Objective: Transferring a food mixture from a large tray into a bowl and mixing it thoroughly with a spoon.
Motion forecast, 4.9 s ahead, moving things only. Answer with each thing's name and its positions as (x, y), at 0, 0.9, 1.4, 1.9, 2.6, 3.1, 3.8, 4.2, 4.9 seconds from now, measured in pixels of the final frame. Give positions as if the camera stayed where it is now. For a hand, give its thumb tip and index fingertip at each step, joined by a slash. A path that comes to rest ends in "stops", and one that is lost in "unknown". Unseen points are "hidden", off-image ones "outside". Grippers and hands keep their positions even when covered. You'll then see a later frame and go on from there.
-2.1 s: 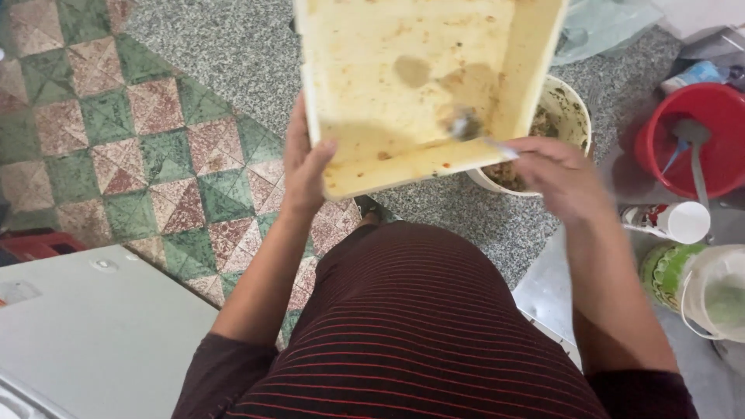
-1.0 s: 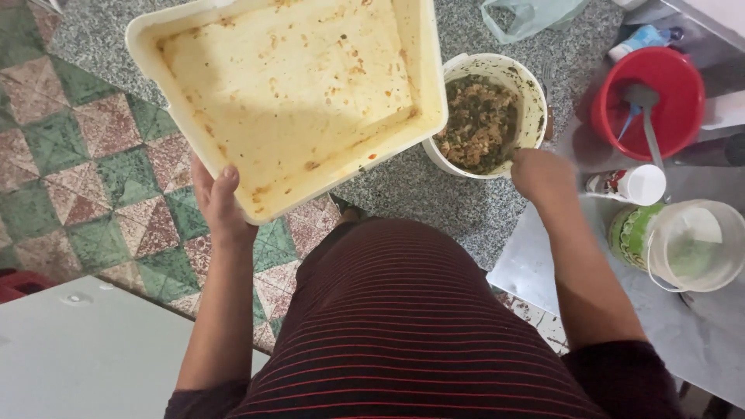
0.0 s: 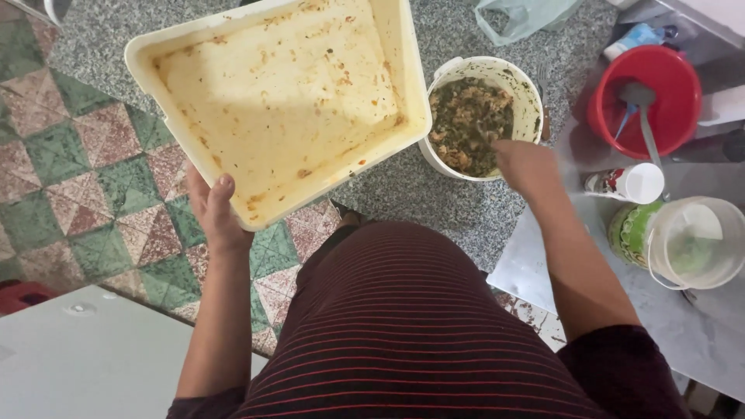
large cream plastic tray: (283, 98) (269, 102) (263, 105) (279, 114) (282, 101) (291, 99) (285, 99) (289, 100) (284, 104)
metal spoon: (489, 144) (484, 121) (512, 94) (472, 143) (492, 175) (501, 145) (488, 127) (485, 122) (511, 113)
left hand: (223, 167)/(196, 134) (214, 168)/(188, 136) (207, 172)/(184, 144) (227, 170)/(210, 151) (227, 166)/(205, 140) (235, 158)/(211, 127) (231, 164)/(207, 135) (233, 159)/(213, 129) (236, 164)/(212, 138)
right hand: (499, 155)/(494, 151) (497, 135)/(498, 136) (529, 113)/(523, 107) (501, 166)/(490, 168) (511, 174)/(503, 176) (522, 152)/(518, 159) (504, 145)/(501, 149) (511, 140)/(500, 142) (537, 133)/(530, 139)

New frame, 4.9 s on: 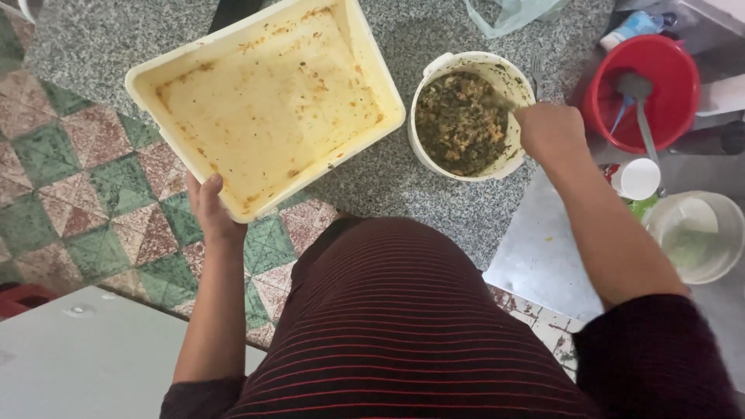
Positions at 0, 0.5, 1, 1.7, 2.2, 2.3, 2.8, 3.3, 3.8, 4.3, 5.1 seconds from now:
large cream plastic tray: (267, 102) (283, 103) (290, 91) (291, 79) stops
metal spoon: (503, 106) (483, 124) (474, 106) (485, 132) (480, 165) (464, 158) (474, 144) (474, 132) (446, 109) (461, 106) (459, 119)
left hand: (217, 169)/(191, 143) (235, 164)/(220, 144) (228, 142)/(226, 130) (358, 117)/(365, 100) (411, 130)/(410, 125) stops
right hand: (529, 126)/(523, 132) (492, 129)/(486, 127) (501, 131)/(495, 130) (513, 136)/(508, 144) (488, 165)/(484, 167) (477, 159)/(475, 165) (478, 155)/(482, 164) (494, 150)/(492, 158) (469, 125)/(453, 120) (487, 129)/(482, 138) (471, 140)/(465, 141)

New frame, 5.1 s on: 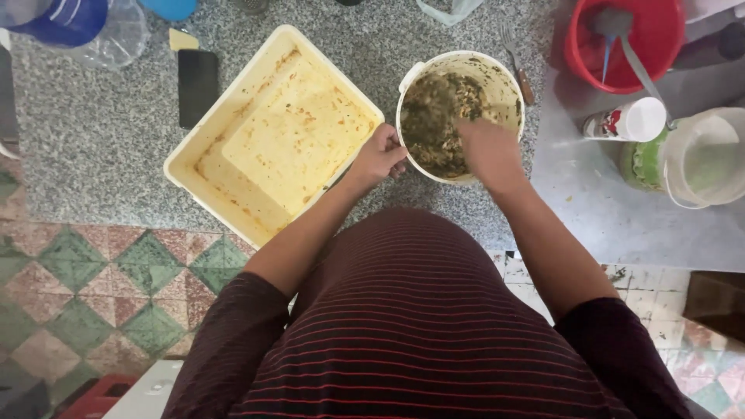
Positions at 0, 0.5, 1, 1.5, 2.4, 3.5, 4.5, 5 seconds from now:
metal spoon: (447, 120) (435, 131) (459, 155) (464, 142) (483, 153) (445, 114) (490, 124) (474, 117)
left hand: (404, 151)/(399, 142) (405, 148)/(400, 140) (404, 150)/(399, 142) (404, 152)/(399, 145) (404, 152)/(402, 146) (405, 150)/(402, 146) (356, 191)/(355, 180) (356, 193)/(356, 181)
right hand: (466, 137)/(459, 139) (463, 144)/(456, 148) (492, 165)/(487, 172) (483, 147)/(482, 160) (499, 153)/(495, 159) (458, 140)/(457, 129) (506, 137)/(508, 143) (484, 133)/(491, 139)

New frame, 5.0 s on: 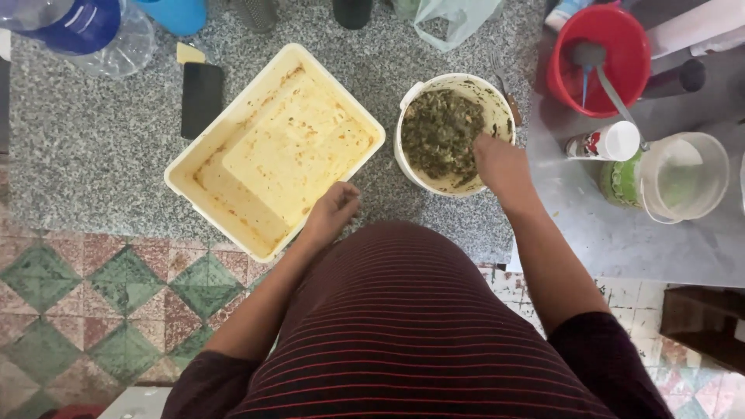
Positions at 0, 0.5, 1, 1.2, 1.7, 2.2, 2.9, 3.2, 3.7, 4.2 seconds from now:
metal spoon: (468, 136) (468, 150) (460, 159) (475, 164) (473, 153) (453, 146) (442, 159) (466, 169) (466, 169) (465, 160)
left hand: (357, 205)/(357, 194) (350, 212)/(351, 201) (347, 225)/(346, 215) (347, 229)/(346, 219) (339, 243)/(337, 233) (331, 257)/(329, 247) (331, 263)/(329, 253) (338, 253)/(337, 241) (404, 196)/(399, 179) (417, 179)/(404, 166)
right hand: (477, 151)/(484, 157) (478, 160)/(479, 161) (470, 178)/(474, 182) (491, 166)/(491, 171) (497, 166)/(502, 174) (481, 153)/(481, 159) (477, 170)/(471, 173) (486, 175)/(480, 175) (479, 178)/(476, 176) (488, 174)/(488, 180)

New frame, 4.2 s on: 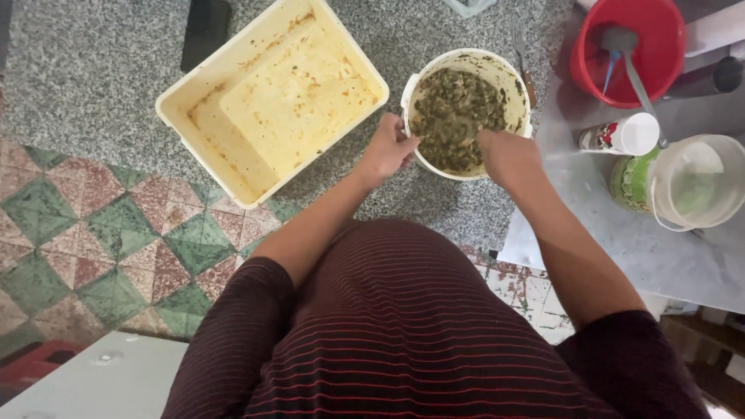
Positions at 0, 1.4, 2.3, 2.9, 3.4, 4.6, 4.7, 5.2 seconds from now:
metal spoon: (468, 132) (487, 133) (500, 104) (448, 147) (461, 123) (490, 139) (481, 151) (443, 120)
right hand: (489, 148)/(489, 155) (499, 137)/(493, 139) (520, 122)/(521, 132) (454, 145)/(454, 151) (474, 125)/(475, 124) (510, 149)/(515, 156) (496, 156)/(497, 162) (441, 124)/(454, 139)

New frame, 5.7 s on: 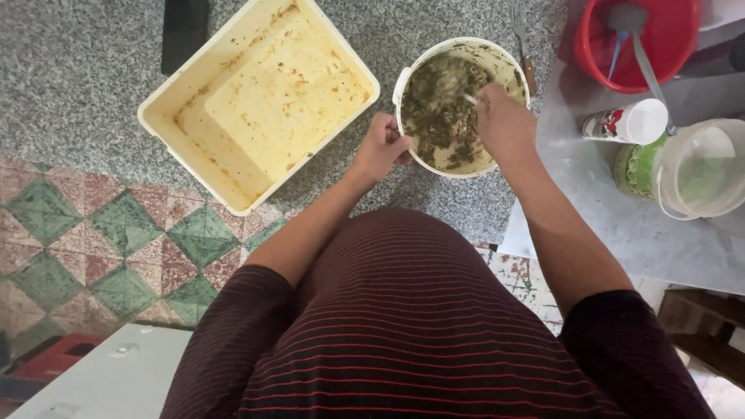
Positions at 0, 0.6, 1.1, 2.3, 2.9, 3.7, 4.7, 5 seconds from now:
metal spoon: (467, 97) (458, 90) (490, 105) (477, 147) (501, 97) (461, 105) (458, 88) (470, 84)
right hand: (483, 104)/(484, 103) (472, 115)/(473, 123) (522, 131)/(518, 142) (507, 152)/(506, 159) (532, 118)/(532, 133) (466, 102)/(463, 96) (479, 124)/(475, 123) (483, 107)/(485, 109)

